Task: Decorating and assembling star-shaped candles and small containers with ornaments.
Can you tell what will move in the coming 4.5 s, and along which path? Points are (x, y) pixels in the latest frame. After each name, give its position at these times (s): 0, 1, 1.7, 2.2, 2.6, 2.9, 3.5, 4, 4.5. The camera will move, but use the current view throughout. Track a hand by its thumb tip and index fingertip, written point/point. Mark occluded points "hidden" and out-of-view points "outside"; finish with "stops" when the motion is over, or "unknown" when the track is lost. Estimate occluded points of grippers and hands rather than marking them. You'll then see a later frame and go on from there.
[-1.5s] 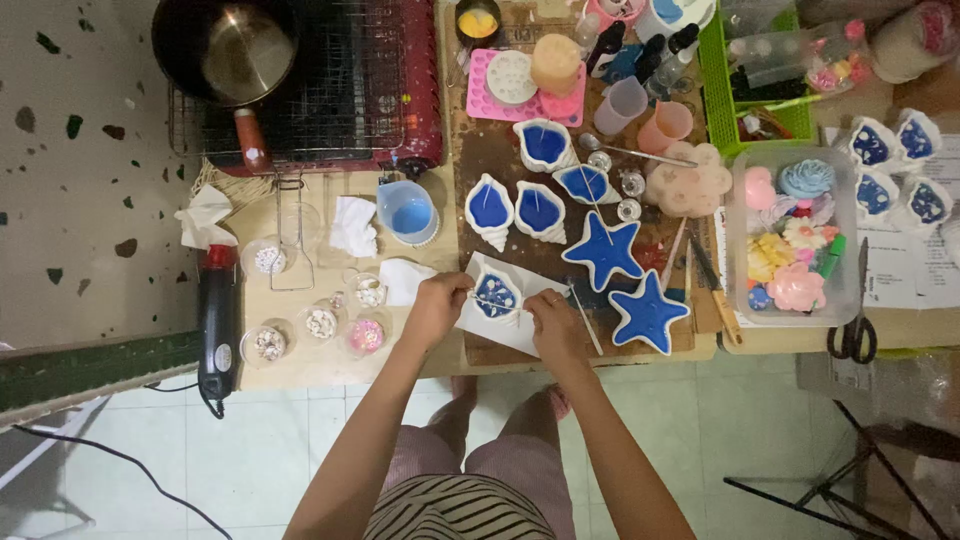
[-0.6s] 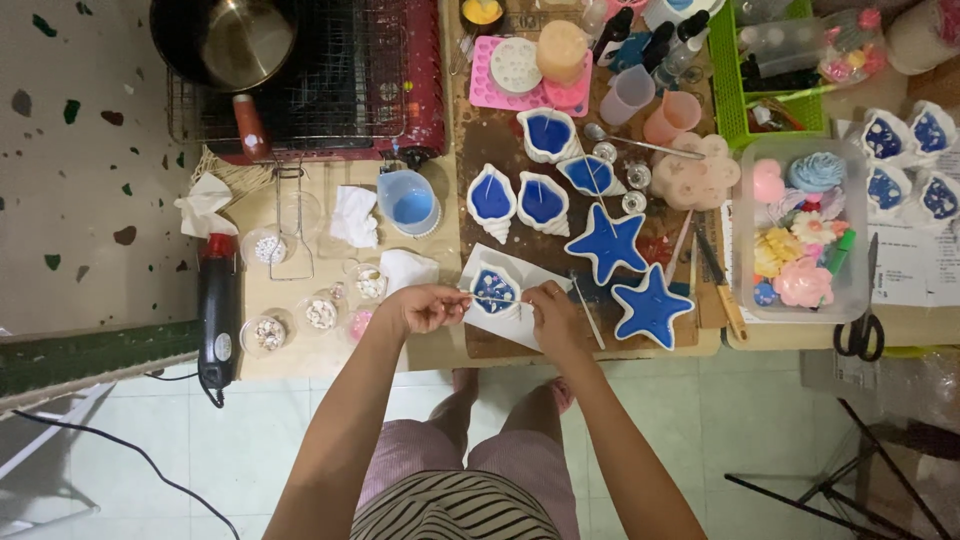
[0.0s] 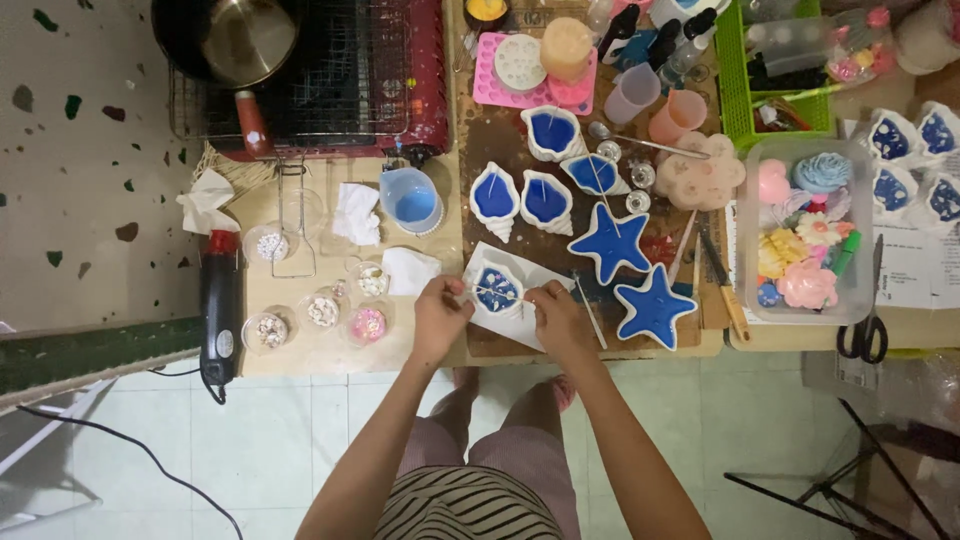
left hand: (470, 303)/(462, 289) (483, 315)/(484, 311) (466, 298)/(467, 301) (468, 300)/(467, 314) (476, 302)/(475, 304) (487, 306)/(484, 303) (492, 307)/(487, 306) (499, 307)/(493, 302) (480, 308)/(476, 310)

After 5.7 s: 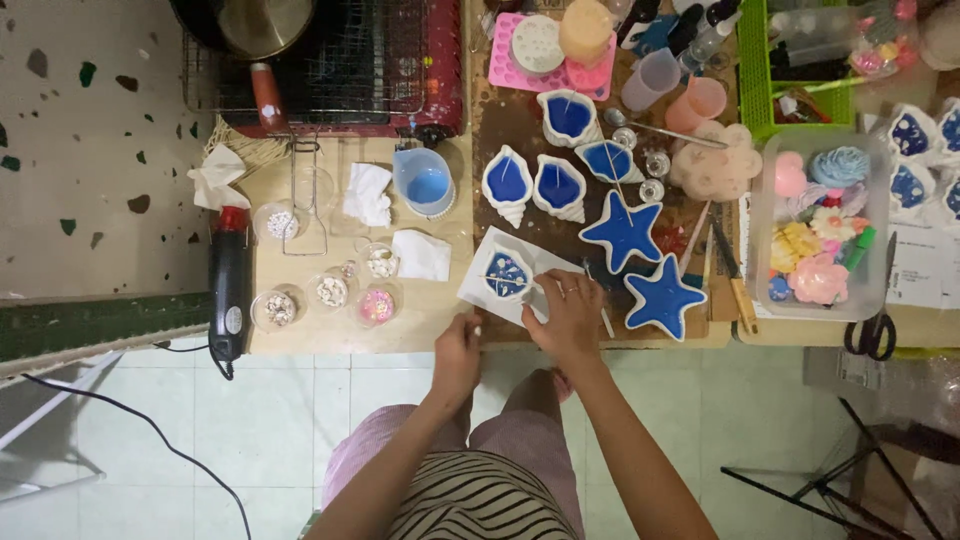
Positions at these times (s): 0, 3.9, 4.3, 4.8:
left hand: (476, 331)/(476, 322) (616, 477)/(586, 489) (619, 477)/(593, 485) (608, 474)/(586, 483)
right hand: (529, 308)/(539, 279) outside outside outside

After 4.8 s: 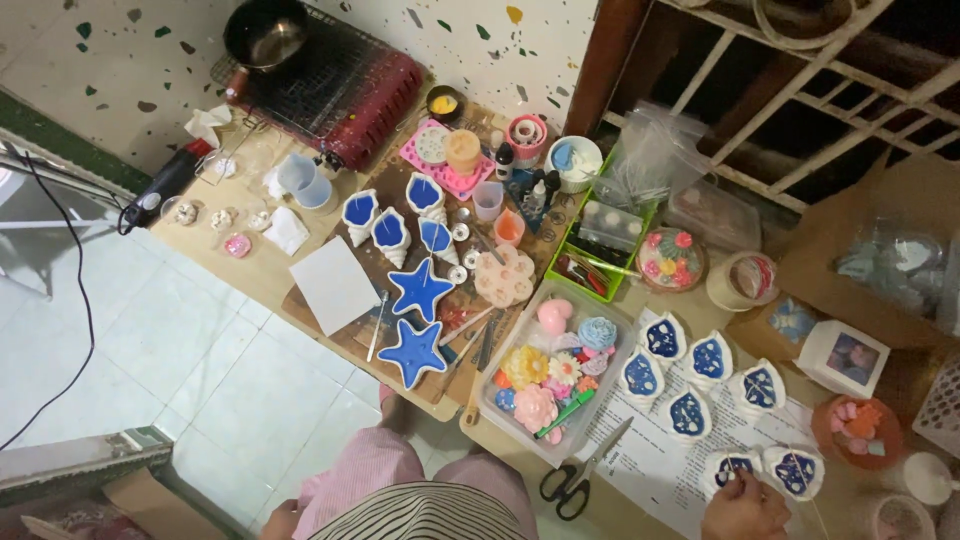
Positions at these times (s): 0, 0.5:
left hand: (316, 494)/(302, 496) (286, 448)/(276, 441)
right hand: (737, 483)/(737, 478) (620, 427)/(624, 417)

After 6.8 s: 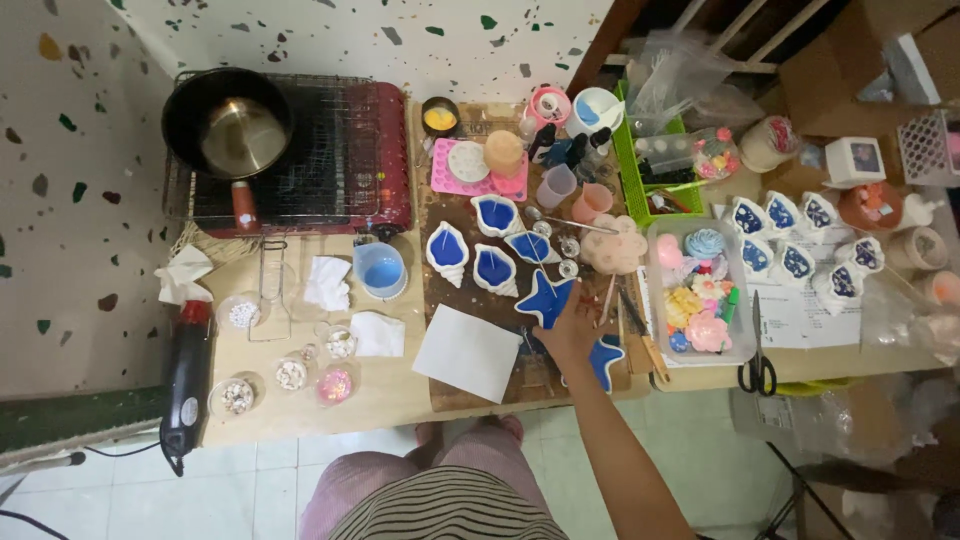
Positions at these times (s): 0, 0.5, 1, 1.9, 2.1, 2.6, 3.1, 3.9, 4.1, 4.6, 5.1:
white starfish candle with blue wax: (547, 300) (551, 303) (567, 317) (542, 323) (514, 334) (475, 345) (460, 374) (479, 378) (532, 346) (539, 332) (482, 349)
right hand: (534, 334)/(580, 282) (541, 330)/(590, 274) (561, 348)/(608, 276) (575, 344)/(584, 267) (574, 335)/(516, 314) (489, 401)/(546, 285) (468, 429)/(526, 365) (486, 443)/(529, 360) (535, 398)/(598, 296) (586, 341)/(522, 333) (518, 354)/(462, 358)

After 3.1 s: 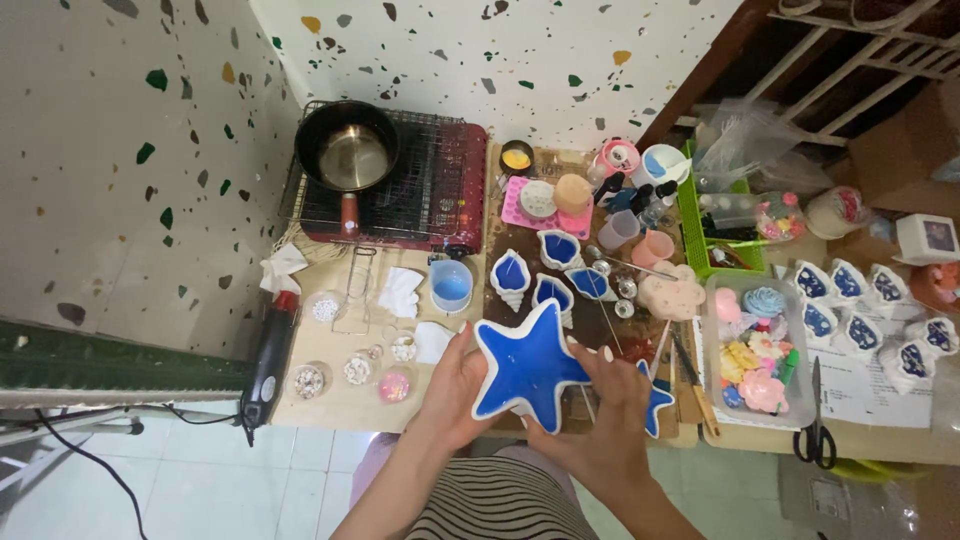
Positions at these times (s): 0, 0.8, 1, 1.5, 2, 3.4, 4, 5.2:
white starfish candle with blue wax: (530, 366) (546, 372) (593, 355) (597, 348) (539, 359) (744, 427) (737, 424) (711, 412)
left hand: (466, 327)/(528, 340) (496, 323)/(549, 330) (481, 332)/(496, 306) (408, 455)/(407, 432) (464, 417)/(461, 397) (671, 453)/(673, 428) (655, 479)/(662, 472) (638, 445)/(618, 459)
right hand: (532, 417)/(599, 356) (549, 430)/(602, 352) (592, 403)/(660, 317) (643, 361)/(578, 349) (574, 367)/(520, 365) (777, 491)/(709, 397) (765, 491)/(707, 396) (735, 474)/(674, 384)

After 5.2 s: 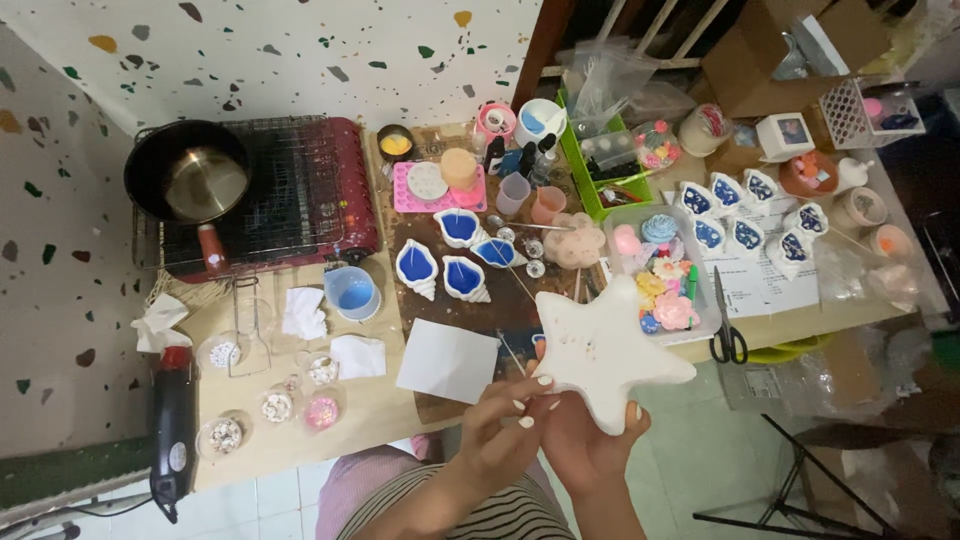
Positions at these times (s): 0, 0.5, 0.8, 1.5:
white starfish candle with blue wax: (606, 351) (592, 348) (587, 348) (501, 353)
left hand: (551, 402)/(526, 424) (538, 397)/(506, 414) (531, 393)/(521, 406) (338, 374)/(305, 363)
right hand: (635, 403)/(576, 332) (620, 402)/(563, 330) (615, 402)/(557, 329) (515, 391)/(523, 332)

